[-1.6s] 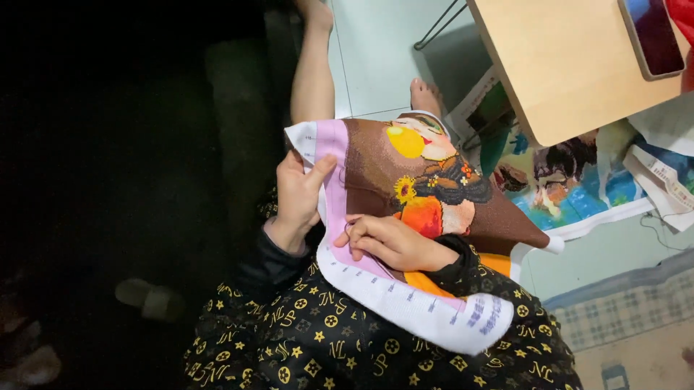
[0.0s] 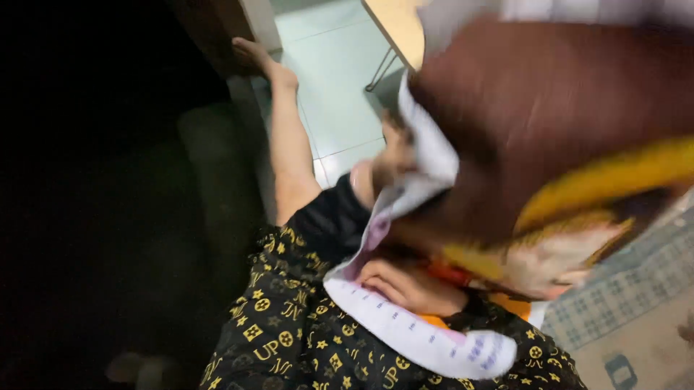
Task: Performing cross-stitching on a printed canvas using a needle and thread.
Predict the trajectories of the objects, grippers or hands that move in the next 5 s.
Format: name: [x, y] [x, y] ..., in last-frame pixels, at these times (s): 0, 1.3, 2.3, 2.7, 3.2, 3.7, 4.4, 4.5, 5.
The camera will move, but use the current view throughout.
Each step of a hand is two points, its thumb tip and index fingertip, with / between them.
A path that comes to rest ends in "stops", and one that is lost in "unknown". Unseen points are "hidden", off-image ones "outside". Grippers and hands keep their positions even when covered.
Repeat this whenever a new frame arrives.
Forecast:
cross-stitch canvas with woman's portrait: [520, 222] [442, 198] stops
left hand: [419, 172]/[437, 162] [376, 176]/[371, 164] [373, 187]/[367, 171] [378, 190]/[369, 173] stops
right hand: [370, 279]/[362, 278] [414, 235]/[403, 236] [396, 198]/[386, 196] [404, 197]/[392, 192] stops

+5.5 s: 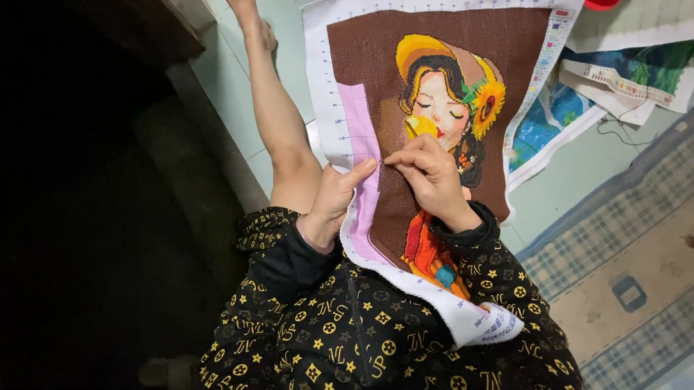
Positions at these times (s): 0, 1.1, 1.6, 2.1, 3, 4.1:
needle with brown thread: [383, 161] [399, 160] [461, 168] [383, 173] [387, 174] [389, 178]
left hand: [376, 165]/[366, 146] [378, 167]/[367, 153] [375, 174]/[372, 159] [380, 175]/[370, 161] [383, 176]/[372, 161] [384, 181]/[374, 162]
right hand: [398, 162]/[388, 162] [419, 165]/[416, 166] [498, 174]/[496, 172] [400, 177]/[390, 176] [397, 176]/[391, 174] [403, 175]/[395, 175]

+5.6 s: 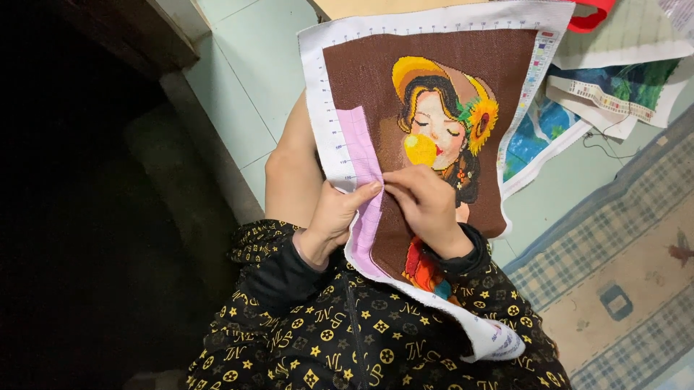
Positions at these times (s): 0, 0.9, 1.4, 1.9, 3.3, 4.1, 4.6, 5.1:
needle with brown thread: [383, 181] [385, 202] [376, 183] [382, 184] [377, 183] [414, 172] [378, 184] [378, 185]
right hand: [388, 184]/[382, 179] [401, 198]/[386, 196] [393, 189]/[381, 186] [392, 183]/[385, 183] [386, 182]/[376, 179] [438, 181]/[428, 180] [392, 187]/[386, 186] [394, 190]/[385, 188]

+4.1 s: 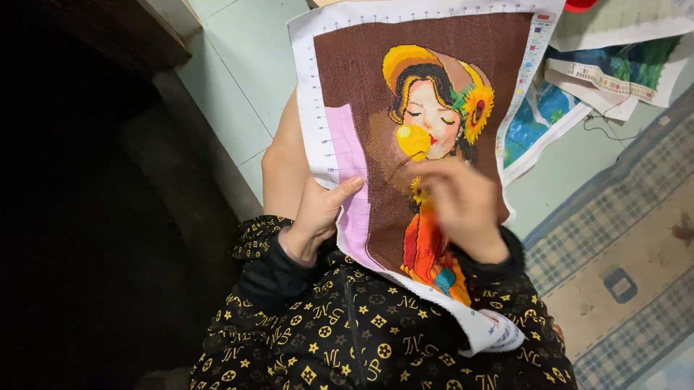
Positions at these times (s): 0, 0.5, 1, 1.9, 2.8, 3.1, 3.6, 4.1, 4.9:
needle with brown thread: [407, 167] [371, 181] [371, 181] [372, 185] [411, 175] [434, 182] [370, 185] [370, 185] [376, 185]
right hand: [431, 175]/[420, 175] [385, 183]/[379, 182] [387, 186]/[378, 184] [384, 182]/[376, 181] [434, 170]/[430, 176] [475, 164]/[461, 181] [385, 186]/[376, 186] [386, 188]/[375, 188] [386, 182]/[380, 183]

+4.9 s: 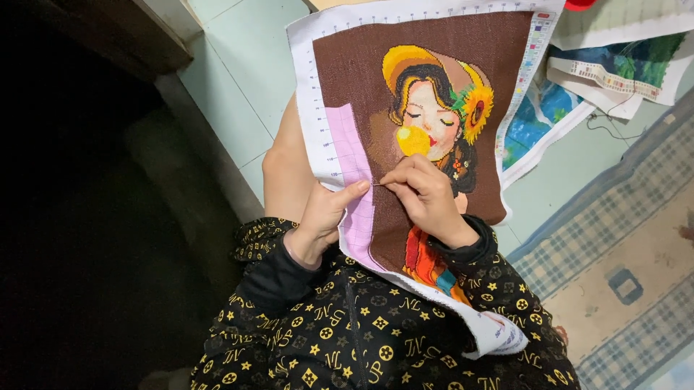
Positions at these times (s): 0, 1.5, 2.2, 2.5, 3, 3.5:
needle with brown thread: [377, 184] [422, 183] [454, 165] [371, 201] [368, 186] [373, 186]
right hand: [388, 181]/[382, 182] [468, 164]/[471, 162] [498, 158]/[495, 155] [381, 200]/[373, 198] [384, 189]/[373, 186] [384, 188]/[376, 184]

